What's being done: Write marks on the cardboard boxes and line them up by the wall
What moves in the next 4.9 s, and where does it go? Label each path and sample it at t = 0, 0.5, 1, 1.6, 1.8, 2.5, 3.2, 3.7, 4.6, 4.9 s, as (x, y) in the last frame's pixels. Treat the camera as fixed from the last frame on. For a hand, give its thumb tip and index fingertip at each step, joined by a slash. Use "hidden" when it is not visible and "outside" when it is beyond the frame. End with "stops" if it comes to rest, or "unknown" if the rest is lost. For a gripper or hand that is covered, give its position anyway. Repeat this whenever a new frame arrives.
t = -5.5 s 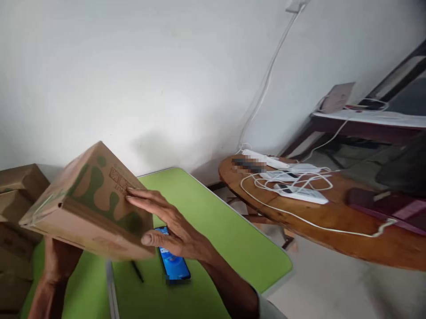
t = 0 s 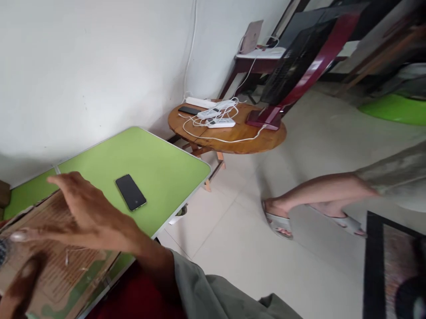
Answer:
cardboard box with green print: hidden hidden hidden (73, 270) (72, 271) (75, 266) (68, 261) (69, 260) (98, 240) (105, 235)
black and clear pen: hidden (95, 202) (121, 172) (80, 237) (84, 235) (136, 162) hidden hidden hidden hidden
smartphone: (130, 192) (130, 192) (130, 192) (130, 192) (130, 192) (130, 192) (130, 192) (117, 208) outside outside
right hand: (20, 227)/(48, 184) (102, 214)/(103, 209) (104, 172)/(112, 179) (22, 274)/(33, 268) (28, 273)/(35, 270) (111, 167)/(111, 177) (120, 213)/(121, 208) unknown

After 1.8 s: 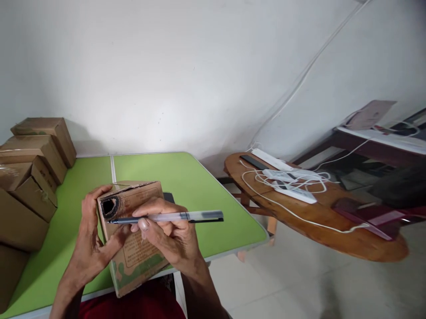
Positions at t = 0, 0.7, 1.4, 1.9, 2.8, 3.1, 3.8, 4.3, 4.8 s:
cardboard box with green print: (135, 239) (136, 237) (126, 229) (127, 229) (147, 228) (153, 228) (139, 239) (139, 240) (118, 224)
black and clear pen: (166, 217) (238, 182) hidden hidden hidden hidden hidden hidden hidden
smartphone: (169, 198) (169, 198) (169, 198) (163, 206) (123, 254) (123, 261) (198, 217) (185, 215) (184, 211)
left hand: (124, 221)/(111, 190) (120, 220)/(108, 192) (117, 212)/(102, 185) (120, 213)/(104, 185) unknown
right hand: (136, 220)/(131, 221) (207, 174)/(195, 182) (153, 216)/(155, 212) unknown

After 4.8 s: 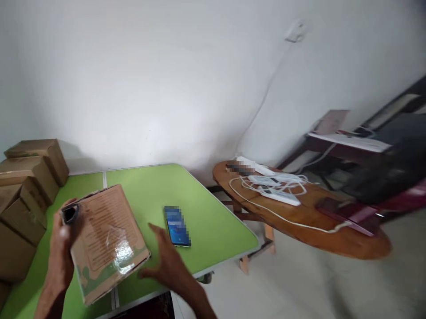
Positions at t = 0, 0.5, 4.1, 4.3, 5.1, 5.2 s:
cardboard box with green print: (106, 241) (115, 200) (167, 155) stops
plain cardboard box with corner hole: hidden hidden (85, 253) (84, 226) (112, 230) (114, 229)
left hand: (71, 220)/(78, 202) (86, 193)/(91, 181) outside/(53, 241) outside/(55, 253) (77, 266)/(87, 263) (72, 260)/(81, 264)
right hand: (138, 271)/(146, 228) (138, 208)/(141, 199) (135, 217)/(109, 216) (133, 222)/(112, 214) (127, 213)/(123, 200) (131, 212)/(125, 200)

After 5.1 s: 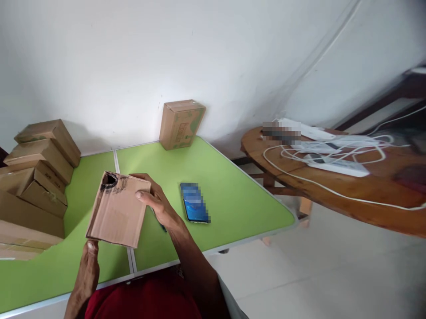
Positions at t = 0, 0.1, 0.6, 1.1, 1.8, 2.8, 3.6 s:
black and clear pen: (162, 225) (162, 225) (162, 225) (162, 225) (162, 225) (131, 193) (147, 189)
plain cardboard box with corner hole: (120, 210) (122, 209) (125, 219) (117, 221) (107, 212) (116, 220) (121, 221)
left hand: (93, 240)/(104, 236) (87, 236)/(98, 237) (110, 193)/(107, 177) (103, 197)/(98, 179) (86, 195)/(85, 183) (106, 207)/(93, 186) (112, 208)/(99, 186)
right hand: (132, 194)/(129, 180) (137, 193)/(131, 180) (122, 198)/(128, 181) (103, 194)/(118, 179) (148, 193)/(150, 196) (101, 199)/(106, 196) (118, 198)/(123, 203)

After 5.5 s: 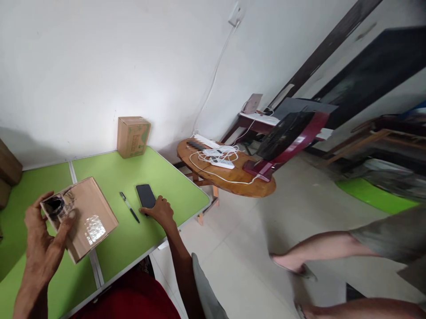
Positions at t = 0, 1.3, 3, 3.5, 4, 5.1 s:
smartphone: (146, 198) (77, 223) (145, 206) stops
plain cardboard box with corner hole: (83, 218) (85, 205) (81, 230) (86, 176) (158, 144) (144, 141)
left hand: (73, 210)/(52, 194) (69, 226)/(55, 203) (62, 221)/(53, 204) unknown
right hand: (143, 211)/(156, 201) (63, 265)/(66, 231) (142, 204)/(146, 206) (110, 190)/(96, 187) (167, 157)/(168, 151) (144, 157)/(150, 157)

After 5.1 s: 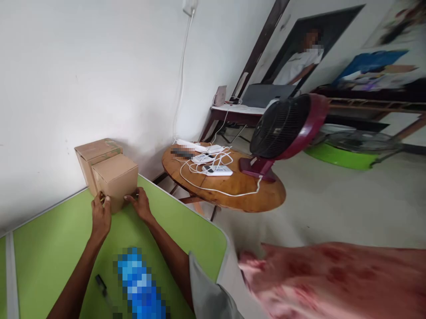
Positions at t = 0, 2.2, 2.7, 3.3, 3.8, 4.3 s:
plain cardboard box with corner hole: (116, 181) (88, 266) stops

